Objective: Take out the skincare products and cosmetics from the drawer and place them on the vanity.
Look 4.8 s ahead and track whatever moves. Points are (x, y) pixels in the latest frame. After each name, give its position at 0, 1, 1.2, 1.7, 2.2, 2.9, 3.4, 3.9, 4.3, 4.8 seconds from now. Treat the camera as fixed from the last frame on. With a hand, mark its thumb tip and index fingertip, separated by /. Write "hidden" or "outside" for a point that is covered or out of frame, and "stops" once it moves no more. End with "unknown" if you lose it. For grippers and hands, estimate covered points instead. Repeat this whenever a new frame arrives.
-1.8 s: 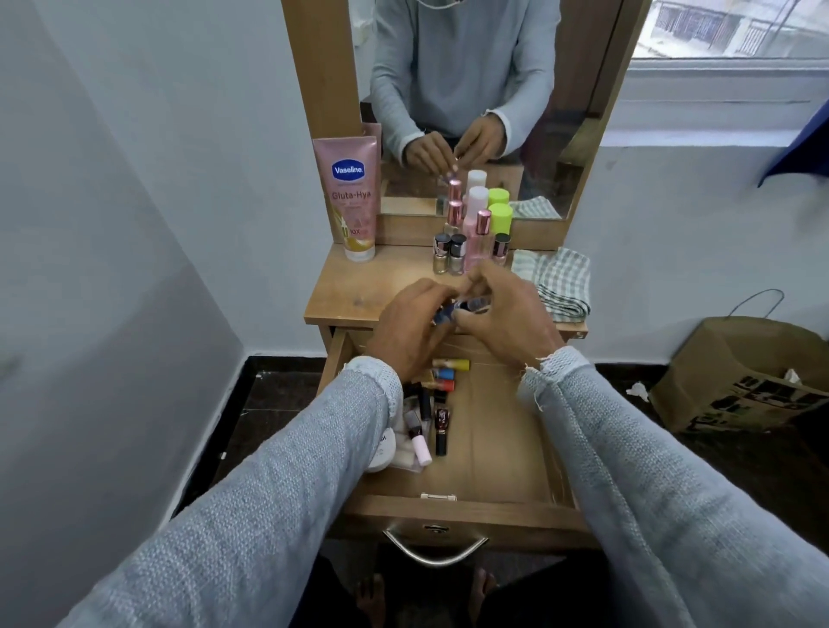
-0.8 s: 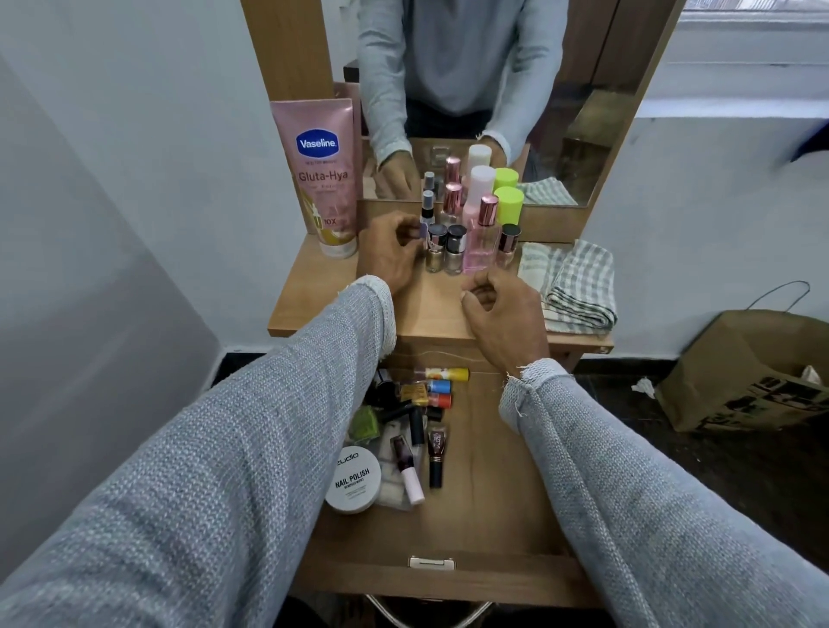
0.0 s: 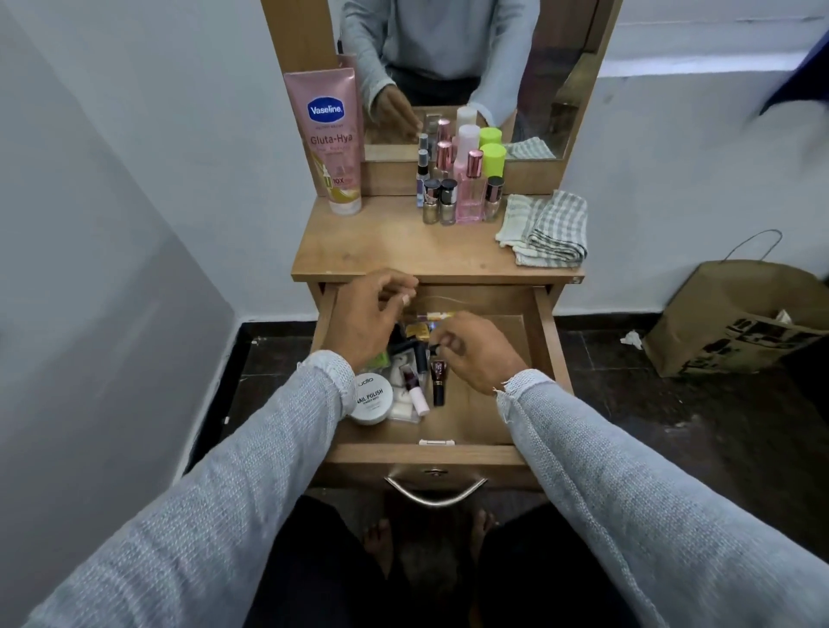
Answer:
green nail polish bottle: (380, 359) (381, 356) (384, 345) (429, 236) (455, 223) (468, 216) stops
dark nail polish with white cap: (414, 392) (432, 357) (463, 338) (480, 250) (487, 217) (490, 207) stops
orange-yellow nail polish bottle: (418, 333) (418, 333) (418, 333) (418, 333) (418, 333) (418, 333) (418, 333) (418, 306) (418, 281) (418, 242)
dark red nail polish with black cap: (439, 379) (439, 379) (439, 379) (439, 379) (439, 379) (439, 379) (439, 379) (439, 379) (446, 399) (463, 277)
left hand: (404, 296)/(415, 283) (379, 364)/(386, 340) (386, 354)/(390, 340) (428, 243)/(424, 222) (449, 230)/(447, 210) (459, 228)/(458, 208) (431, 282)/(434, 275) (424, 345)/(447, 325) (417, 344)/(445, 323) (418, 231)/(407, 225)
right hand: (444, 348)/(433, 344) (428, 364)/(431, 359) (457, 343)/(464, 333) (474, 250)/(482, 247) (478, 214)/(490, 214) (491, 227)/(498, 205) (450, 329)/(444, 323) (454, 382)/(431, 358) (452, 396)/(443, 377) (459, 293)/(465, 279)

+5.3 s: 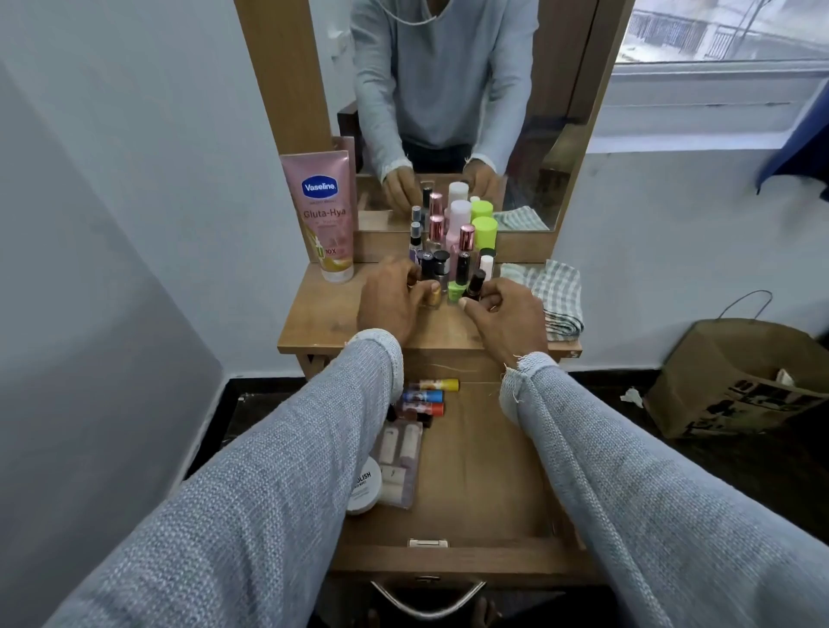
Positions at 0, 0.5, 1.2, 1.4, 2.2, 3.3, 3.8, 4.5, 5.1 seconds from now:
black-capped polish with pale blue label: (383, 400) (383, 400) (383, 400) (383, 400) (393, 398) (494, 306) stops
left hand: (428, 278)/(416, 273) (437, 299)/(421, 280) (400, 320)/(391, 303) (368, 339)/(365, 331) (353, 396)/(365, 385) (447, 285)/(434, 279) (452, 293)/(433, 290) (445, 310)/(428, 294) (389, 401)/(391, 386)
right hand: (462, 296)/(476, 291) (468, 307)/(481, 294) (464, 315)/(481, 311) (422, 358)/(430, 359) (391, 400)/(407, 411) (498, 287)/(501, 289) (486, 299)/(500, 286) (486, 313)/(507, 288) (462, 408)/(468, 415)

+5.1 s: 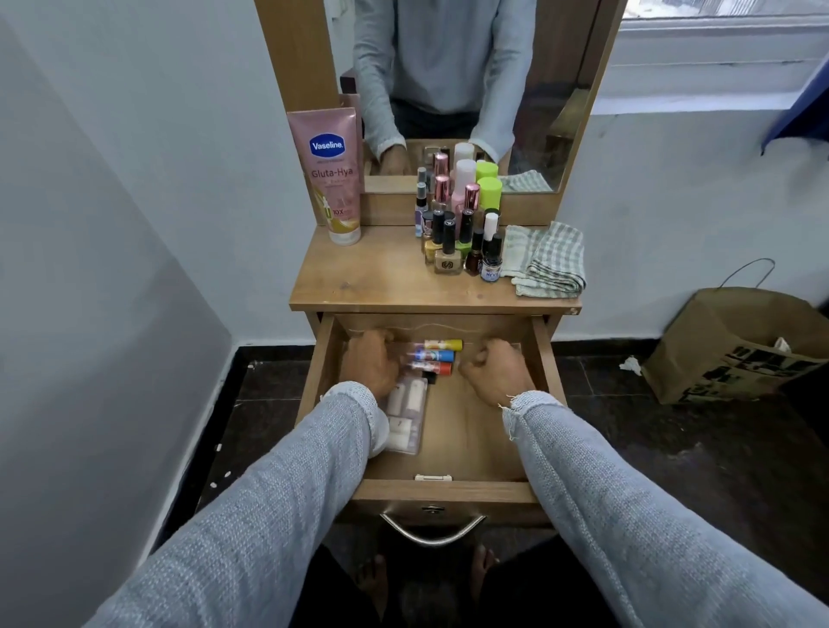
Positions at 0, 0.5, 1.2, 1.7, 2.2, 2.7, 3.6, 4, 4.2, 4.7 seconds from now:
round white nail polish remover jar: (371, 432) (371, 432) (367, 428) (366, 420) (345, 332) (331, 272) (329, 263) stops
clear plastic cosmetics case: (402, 414) (402, 414) (402, 414) (389, 408) (372, 360) (356, 278) (331, 271) stops
left hand: (395, 357)/(397, 343) (409, 362)/(413, 343) (373, 438)/(377, 376) (360, 450)/(368, 388) (357, 363)/(343, 304) (345, 299)/(325, 250) (322, 295)/(295, 239) (326, 294)/(293, 248) (326, 295)/(294, 252) (351, 335)/(353, 318)
right hand: (465, 364)/(470, 368) (444, 366)/(446, 355) (411, 407)/(415, 412) (397, 420)/(399, 414) (403, 361)/(415, 341) (371, 286)/(387, 271) (349, 291)/(377, 272) (354, 284)/(379, 254) (356, 284)/(381, 254) (437, 307)/(440, 312)

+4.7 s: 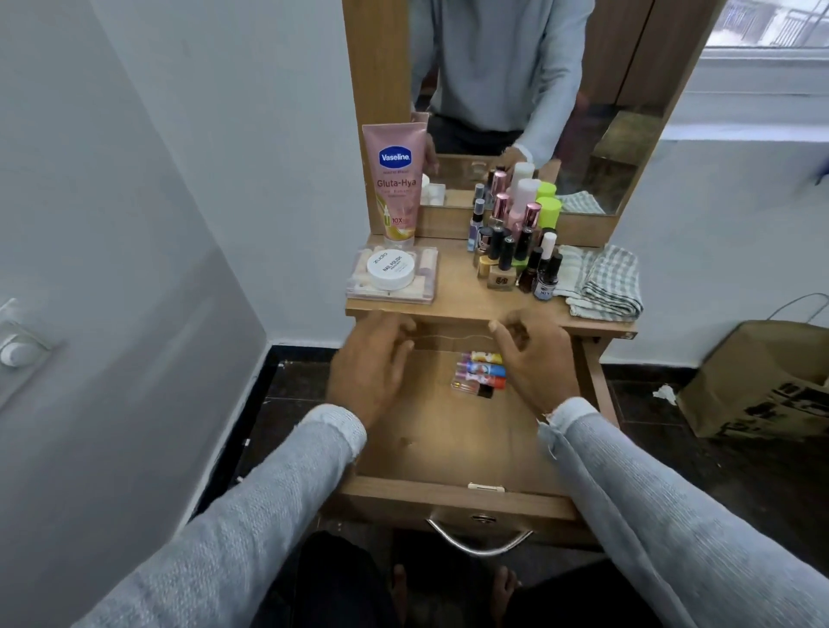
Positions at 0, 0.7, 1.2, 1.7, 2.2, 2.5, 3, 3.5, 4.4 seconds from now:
red lip balm tube: (482, 379) (482, 379) (470, 384) (460, 359) (456, 382) (446, 358) (448, 325) (454, 282) (460, 275)
blue lip balm tube: (482, 369) (482, 369) (471, 375) (466, 349) (464, 372) (483, 333) (481, 287) (480, 291) (474, 276)
yellow lip balm tube: (483, 357) (483, 357) (478, 364) (489, 343) (503, 376) stops
left hand: (408, 344)/(411, 327) (467, 392)/(466, 366) (451, 383)/(453, 361) (447, 348)/(449, 332) (452, 371)/(454, 357) (441, 346)/(429, 335) (444, 312)/(439, 309) (469, 300)/(457, 256) (447, 285)/(449, 264)
right hand: (494, 322)/(497, 327) (491, 395)/(501, 375) (486, 386)/(498, 369) (484, 352)/(493, 348) (469, 390)/(479, 378) (489, 349)/(497, 342) (481, 298)/(489, 299) (481, 312)/(486, 299) (475, 294)/(481, 284)

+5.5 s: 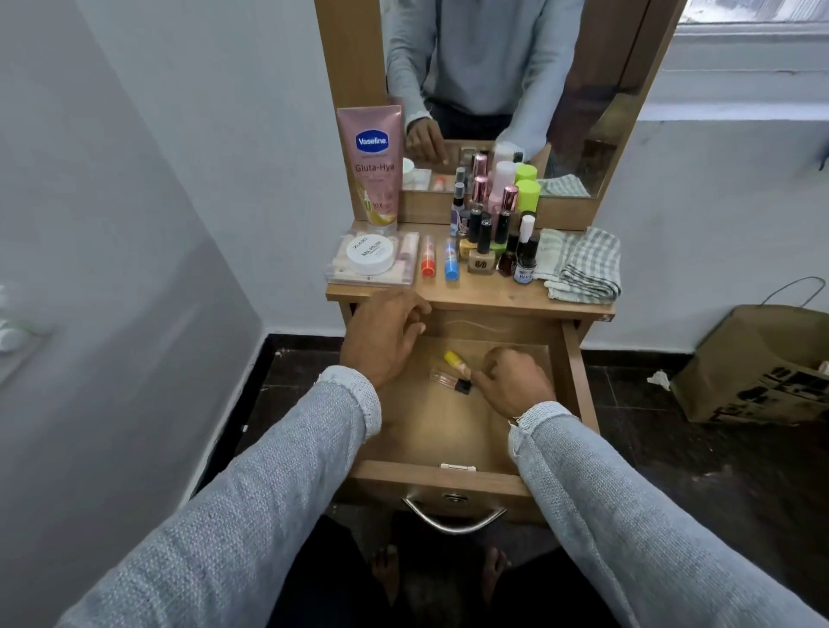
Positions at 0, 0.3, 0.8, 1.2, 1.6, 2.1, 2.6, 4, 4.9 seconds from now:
yellow lip balm tube: (459, 364) (456, 366) (433, 309) (433, 279) (438, 269) (439, 255) stops
clear vial with black cap: (451, 382) (451, 382) (451, 382) (451, 382) (451, 382) (451, 382) (446, 375) (438, 281) (438, 281)
left hand: (422, 327)/(428, 310) (412, 348)/(419, 334) (432, 308)/(435, 287) (436, 300)/(443, 261) (432, 273)/(439, 270) (435, 259)/(435, 253) (416, 325)/(419, 315) (433, 354)/(435, 349) (475, 413)/(471, 415)
right hand: (466, 370)/(487, 378) (473, 382)/(481, 389) (451, 309)/(454, 290) (437, 249)/(444, 246) (448, 283)/(436, 275) (461, 297)/(455, 290) (453, 382)/(458, 380) (454, 282)/(457, 276) (551, 285)/(556, 276)

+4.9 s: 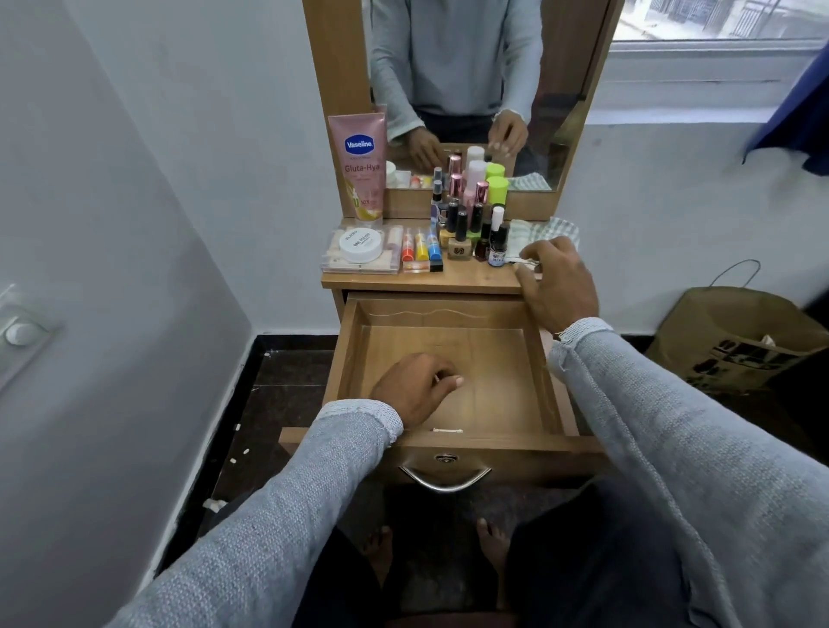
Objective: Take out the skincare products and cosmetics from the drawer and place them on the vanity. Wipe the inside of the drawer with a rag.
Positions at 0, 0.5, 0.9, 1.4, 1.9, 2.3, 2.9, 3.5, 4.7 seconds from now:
green and white checked rag: (543, 240) (545, 248) (548, 252) (530, 268) (463, 318) (470, 331) (461, 356) (416, 356) (382, 334)
left hand: (460, 376)/(457, 380) (544, 447)/(523, 444) (545, 444)/(525, 443) (480, 327)/(484, 324) (449, 300)/(459, 310) (416, 326)/(422, 334) (371, 344)/(385, 320) (345, 342)/(357, 308) (348, 352)/(361, 310)
right hand: (520, 264)/(524, 256) (540, 284)/(545, 260) (543, 288)/(542, 261) (534, 271)/(540, 265) (456, 343)/(460, 293) (487, 340)/(478, 313) (466, 376)/(458, 352) (425, 372)/(426, 363) (396, 352)/(386, 340)

